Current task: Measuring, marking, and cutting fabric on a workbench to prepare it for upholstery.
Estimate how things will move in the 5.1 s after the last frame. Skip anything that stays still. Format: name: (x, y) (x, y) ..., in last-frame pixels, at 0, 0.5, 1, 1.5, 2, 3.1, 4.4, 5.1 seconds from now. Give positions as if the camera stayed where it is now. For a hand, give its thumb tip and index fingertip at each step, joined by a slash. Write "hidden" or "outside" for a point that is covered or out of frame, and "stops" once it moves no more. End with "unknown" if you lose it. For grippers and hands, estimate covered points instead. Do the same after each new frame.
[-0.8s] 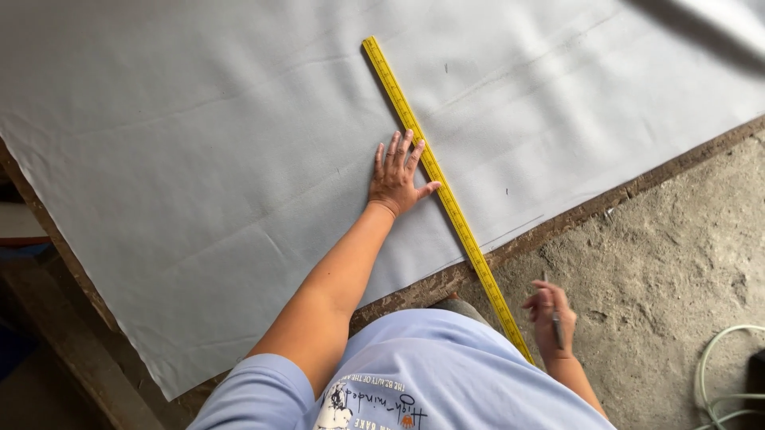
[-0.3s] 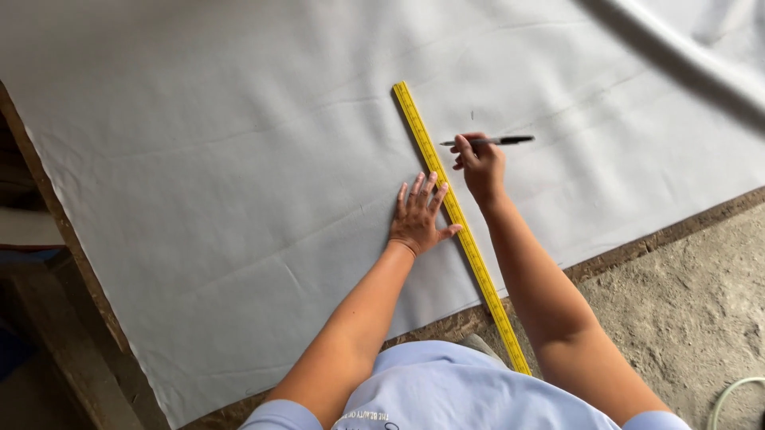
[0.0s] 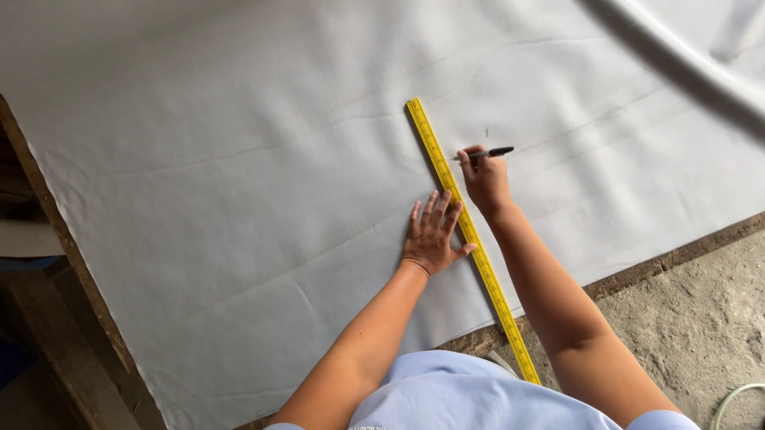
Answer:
long yellow ruler: (476, 248) (478, 245) (484, 258) (537, 279) (522, 243) (516, 264) outside outside
black-capped pen: (484, 154) (440, 75) (531, 308) (578, 371) (609, 257) (610, 389) outside (306, 346)
left hand: (477, 247)/(461, 201) (476, 243)/(462, 200) (477, 243)/(460, 198) (511, 221)/(492, 165) (511, 220)/(494, 166) (507, 235)/(483, 183) outside outside
right hand: (456, 153)/(459, 155) (414, 82)/(416, 87) (513, 286)/(528, 277) (557, 358)/(574, 352) (588, 235)/(593, 232) (598, 373)/(590, 357) (376, 418)/(368, 403) (275, 343)/(260, 347)

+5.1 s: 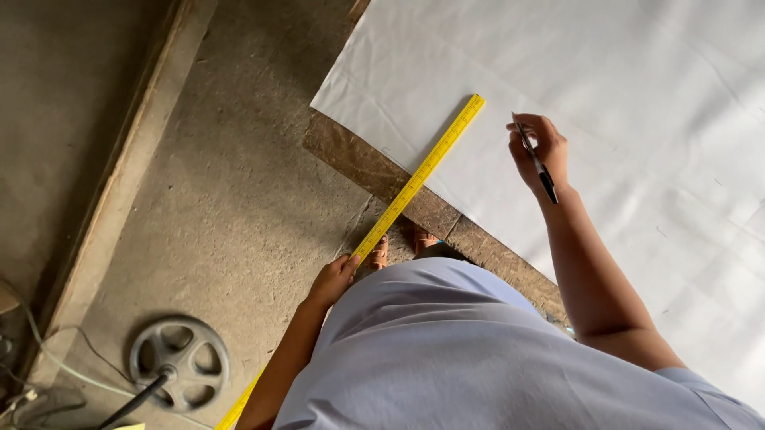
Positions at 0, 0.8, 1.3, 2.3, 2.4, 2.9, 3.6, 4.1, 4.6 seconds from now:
long yellow ruler: (354, 259) (356, 264) (358, 265) (393, 191) (395, 188) (407, 179) (403, 185) (404, 182) (402, 189)
black-capped pen: (534, 159) (517, 92) (509, 91) (518, 66) (518, 66) (527, 55) (590, 30) (566, 12) outside
left hand: (360, 256)/(357, 277) (361, 263)/(358, 280) (362, 263)/(359, 281) (391, 194)/(384, 214) (392, 194)/(385, 214) (399, 195)/(389, 214) stops
right hand: (514, 131)/(513, 120) (484, 98)/(481, 95) (481, 98)/(480, 96) (491, 66)/(509, 36) (490, 67)/(511, 37) (500, 58)/(517, 25) (574, 10)/outside (544, 22)/(536, 28) outside

